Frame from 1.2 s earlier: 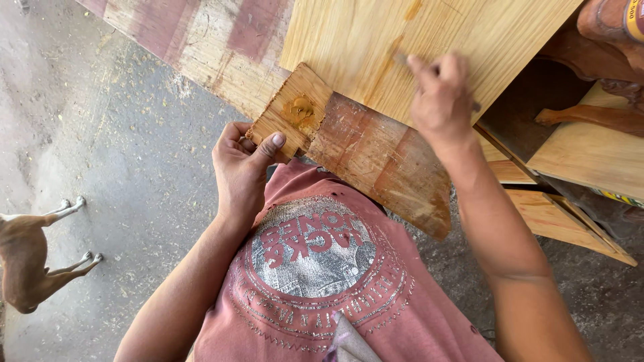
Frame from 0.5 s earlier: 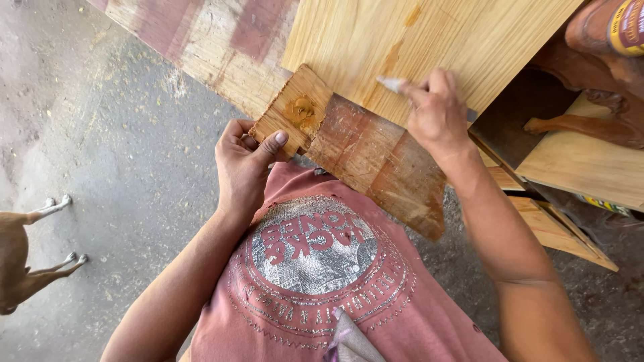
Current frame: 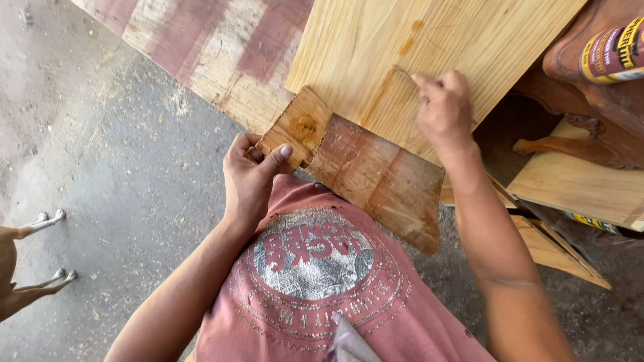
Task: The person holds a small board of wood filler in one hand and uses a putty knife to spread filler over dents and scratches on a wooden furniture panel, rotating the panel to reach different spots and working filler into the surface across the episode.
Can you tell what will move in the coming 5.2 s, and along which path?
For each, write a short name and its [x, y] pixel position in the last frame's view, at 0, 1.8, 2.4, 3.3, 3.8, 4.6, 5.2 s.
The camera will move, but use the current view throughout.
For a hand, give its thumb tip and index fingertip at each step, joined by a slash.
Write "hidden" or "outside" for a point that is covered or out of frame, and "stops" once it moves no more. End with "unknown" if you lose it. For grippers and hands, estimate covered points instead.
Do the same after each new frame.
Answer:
small wooden board with filler: [299, 128] [299, 126] [303, 125] [257, 100] [321, 49] [348, 26] [348, 36]
putty knife: [409, 75] [397, 16] [411, 68] [388, 123] [362, 107] outside outside
left hand: [285, 146]/[273, 143] [284, 140]/[273, 133] [292, 138]/[278, 135] [222, 125]/[225, 116] [285, 76]/[279, 41] [320, 75]/[296, 24] [320, 85]/[295, 34]
right hand: [418, 98]/[408, 89] [418, 6]/outside [426, 82]/[416, 73] [396, 136]/[395, 124] [369, 125]/[371, 110] [454, 14]/outside outside

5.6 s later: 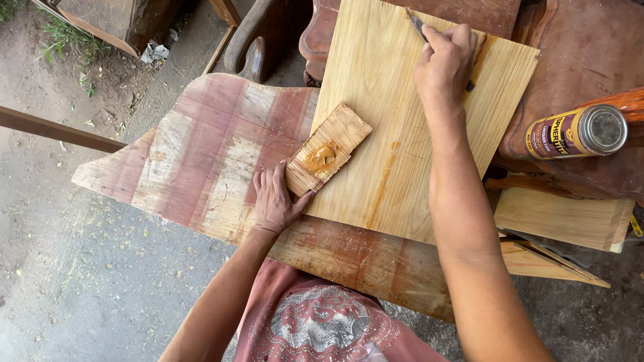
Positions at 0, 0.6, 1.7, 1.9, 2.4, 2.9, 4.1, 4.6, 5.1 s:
putty knife: [419, 26] [417, 30] [405, 17] [395, 16] [400, 15] [415, 14] [391, 34] [400, 9] [399, 27]
right hand: [429, 42]/[426, 22] [430, 46]/[423, 30] [413, 29]/[410, 15] [407, 33]/[402, 13] [416, 34]/[409, 15] [426, 24]/[415, 11] [406, 31]/[395, 23] [417, 18]/[404, 2] [415, 15]/[423, 17]

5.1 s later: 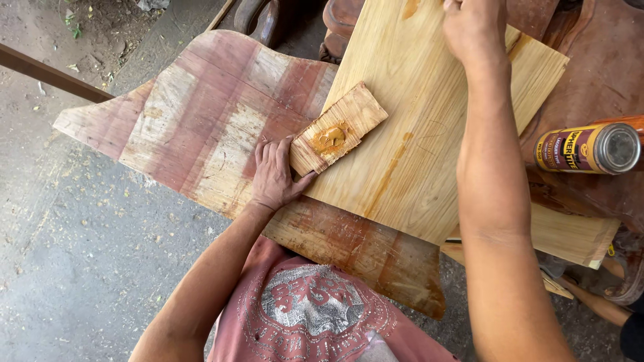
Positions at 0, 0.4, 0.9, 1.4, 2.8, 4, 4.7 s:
small wooden board with filler: [336, 131] [337, 131] [335, 129] [333, 131] [328, 125] [321, 124] [320, 125]
putty knife: [431, 9] [427, 23] [417, 21] [406, 20] [536, 74] [519, 49] [502, 59]
right hand: outside/[457, 3] [443, 26]/[436, 11] [445, 13]/[442, 15] [435, 14]/outside [541, 84]/[546, 70] [526, 66]/[528, 45] [512, 77]/[510, 65]

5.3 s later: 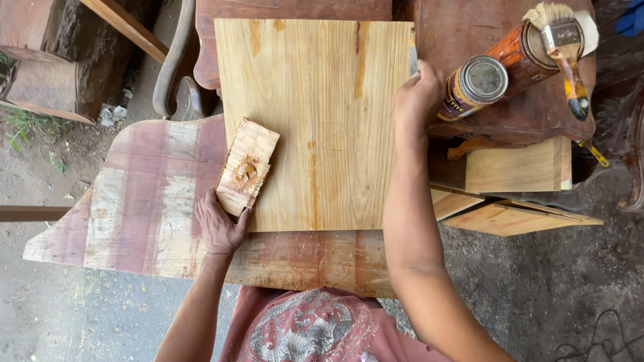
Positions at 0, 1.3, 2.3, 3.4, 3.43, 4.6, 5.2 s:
putty knife: [413, 56] [411, 42] [418, 51] [377, 45] [379, 43] [369, 53] [374, 61]
right hand: [417, 72]/[418, 56] [411, 62]/[416, 44] [426, 60]/[428, 42] [390, 58]/[383, 47] [392, 54]/[385, 44] [386, 62]/[374, 47] [382, 71]/[378, 64]

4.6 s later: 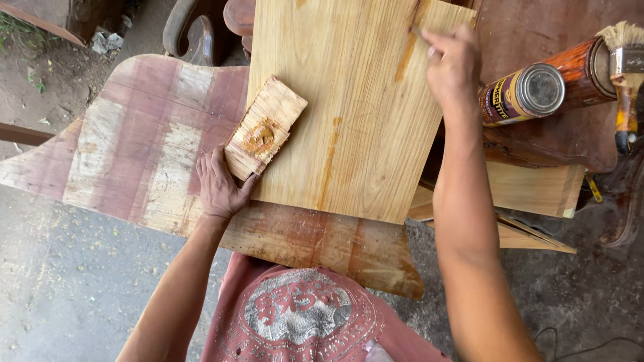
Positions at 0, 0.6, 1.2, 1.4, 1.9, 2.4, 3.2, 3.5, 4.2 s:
putty knife: [419, 33] [421, 44] [420, 39] [419, 34] [431, 53] [425, 32] [424, 42] [423, 46] [408, 77]
right hand: [434, 48]/[426, 28] [426, 56]/[424, 48] [419, 49]/[420, 40] [415, 48]/[418, 48] [427, 67]/[433, 37] [420, 62]/[428, 36] [449, 45]/[439, 23] [441, 59]/[429, 38] [427, 97]/[414, 78]

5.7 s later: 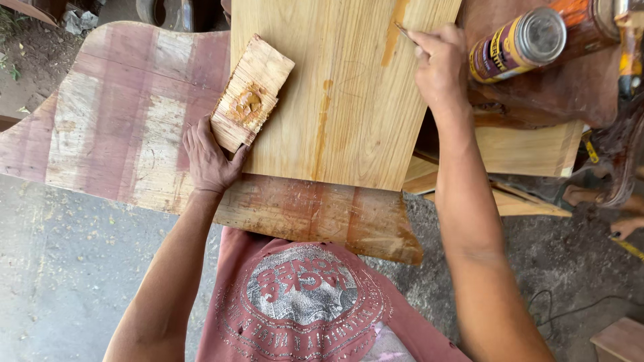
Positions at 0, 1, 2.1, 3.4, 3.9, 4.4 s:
small wooden board with filler: [252, 94] [250, 95] [249, 94] [240, 101] [254, 96] [254, 107]
putty knife: [406, 31] hidden [384, 98] [368, 150] [390, 175] [389, 165]
left hand: [252, 144]/[208, 113] [251, 144]/[206, 112] [250, 143]/[202, 111] [249, 139]/[198, 107] [259, 134]/[209, 99] [267, 153]/[215, 124]
right hand: [421, 54]/[410, 38] [425, 32]/[416, 24] [411, 94]/[397, 85] [376, 157]/[382, 161] [395, 189]/[394, 176] [396, 176]/[394, 165]

